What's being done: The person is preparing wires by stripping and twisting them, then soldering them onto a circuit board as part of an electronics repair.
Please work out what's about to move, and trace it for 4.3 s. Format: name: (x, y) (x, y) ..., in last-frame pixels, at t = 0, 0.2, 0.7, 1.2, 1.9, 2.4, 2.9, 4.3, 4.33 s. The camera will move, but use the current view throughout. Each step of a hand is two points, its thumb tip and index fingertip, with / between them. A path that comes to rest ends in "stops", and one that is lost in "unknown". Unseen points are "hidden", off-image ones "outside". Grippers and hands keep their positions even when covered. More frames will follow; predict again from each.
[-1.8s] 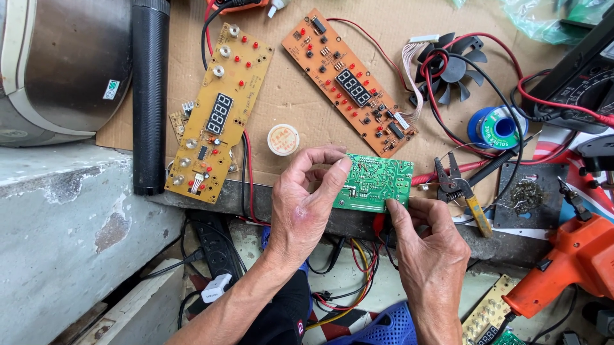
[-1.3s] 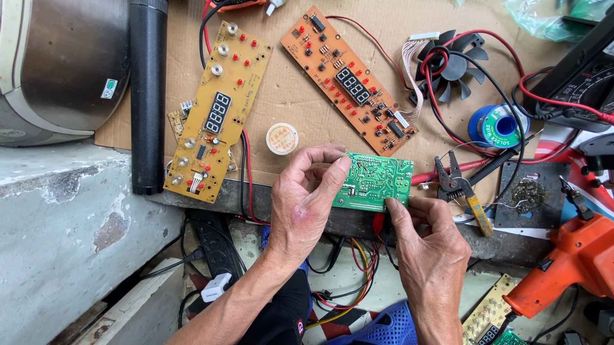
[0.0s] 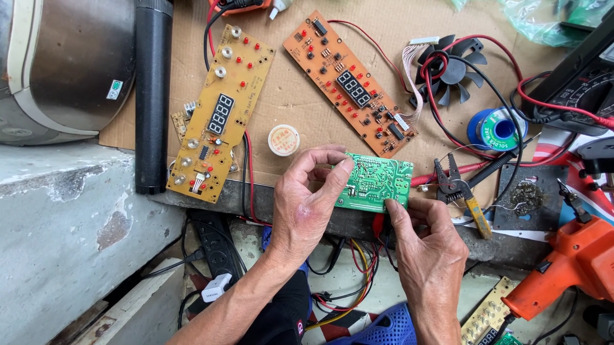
left hand: (350, 172)/(348, 165) (350, 172)/(347, 165) (349, 173)/(348, 165) (350, 175)/(348, 166) (359, 172)/(355, 164) (369, 166)/(363, 165) stops
right hand: (391, 209)/(402, 206) (390, 209)/(402, 206) (391, 209)/(401, 207) (391, 210)/(400, 206) (392, 212)/(400, 205) (391, 210)/(400, 201) (391, 208)/(401, 200) (381, 171)/(382, 166) (381, 170)/(382, 166)

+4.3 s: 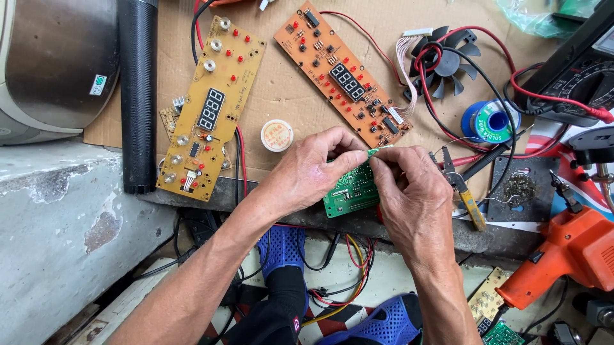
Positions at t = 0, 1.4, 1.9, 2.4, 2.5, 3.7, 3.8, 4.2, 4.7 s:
orange soldering gun: (573, 246) (573, 246) (573, 246) (573, 246) (573, 246) (602, 278) (608, 299) (553, 298) (481, 274)

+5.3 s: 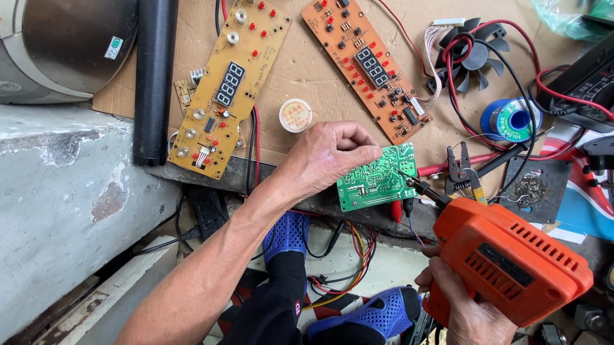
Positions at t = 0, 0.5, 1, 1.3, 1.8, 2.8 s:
orange soldering gun: (503, 263) (506, 263) (503, 263) (501, 264) (499, 262) (489, 248)
right hand: (441, 266)/(469, 235) (443, 266)/(472, 236) (441, 266)/(470, 234) (440, 266)/(469, 234) (439, 266)/(470, 233) (428, 253)/(453, 225)

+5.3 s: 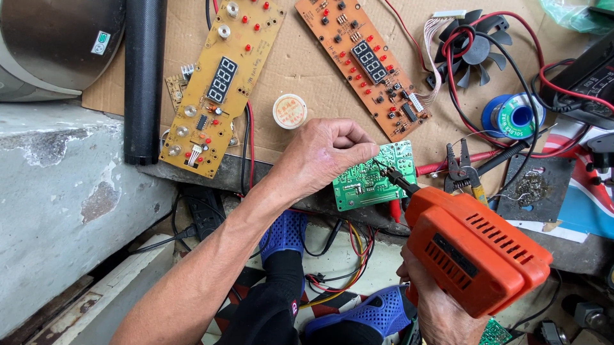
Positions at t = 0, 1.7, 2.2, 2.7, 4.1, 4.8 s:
orange soldering gun: hidden hidden hidden (511, 271) (490, 263) (478, 256)

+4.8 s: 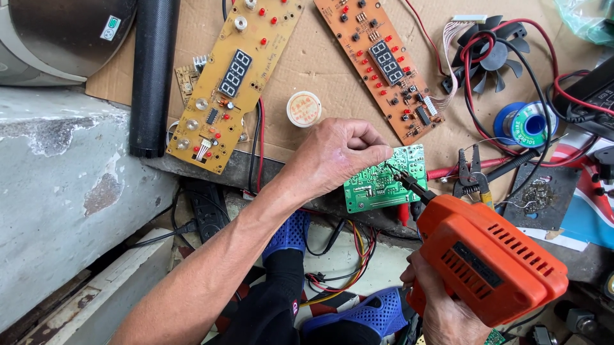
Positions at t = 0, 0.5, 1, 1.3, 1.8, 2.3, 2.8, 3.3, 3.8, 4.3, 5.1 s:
orange soldering gun: (484, 259) (482, 258) (486, 259) (495, 260) (484, 258) (484, 258) (483, 257) (501, 259) (502, 261) (511, 263) (511, 266)
right hand: (421, 257)/(448, 234) (419, 256)/(444, 234) (421, 254)/(447, 233) (429, 256)/(458, 234) (421, 258)/(450, 233) (420, 257)/(450, 232) (420, 256)/(438, 237) (434, 255)/(463, 237) (436, 256)/(469, 234) (440, 258)/(479, 233) (441, 260)/(482, 236)

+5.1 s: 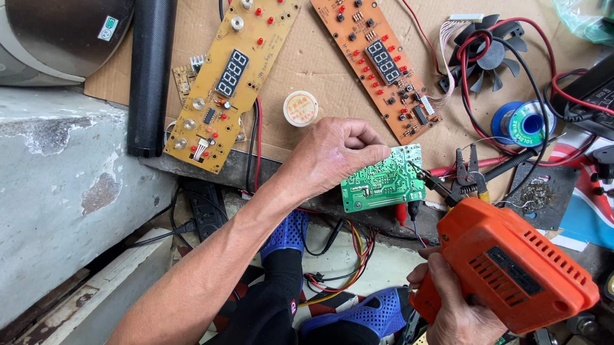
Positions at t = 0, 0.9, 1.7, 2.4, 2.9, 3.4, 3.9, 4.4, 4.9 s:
orange soldering gun: (509, 265) (511, 267) (510, 269) (504, 266) (499, 266) (495, 264) stops
right hand: (440, 260)/(481, 236) (441, 262)/(482, 237) (439, 263)/(479, 239) (435, 263)/(473, 236) (431, 263)/(467, 237) (429, 262)/(462, 239) (430, 262)/(466, 237) (431, 261)/(464, 237) (428, 260)/(461, 238)

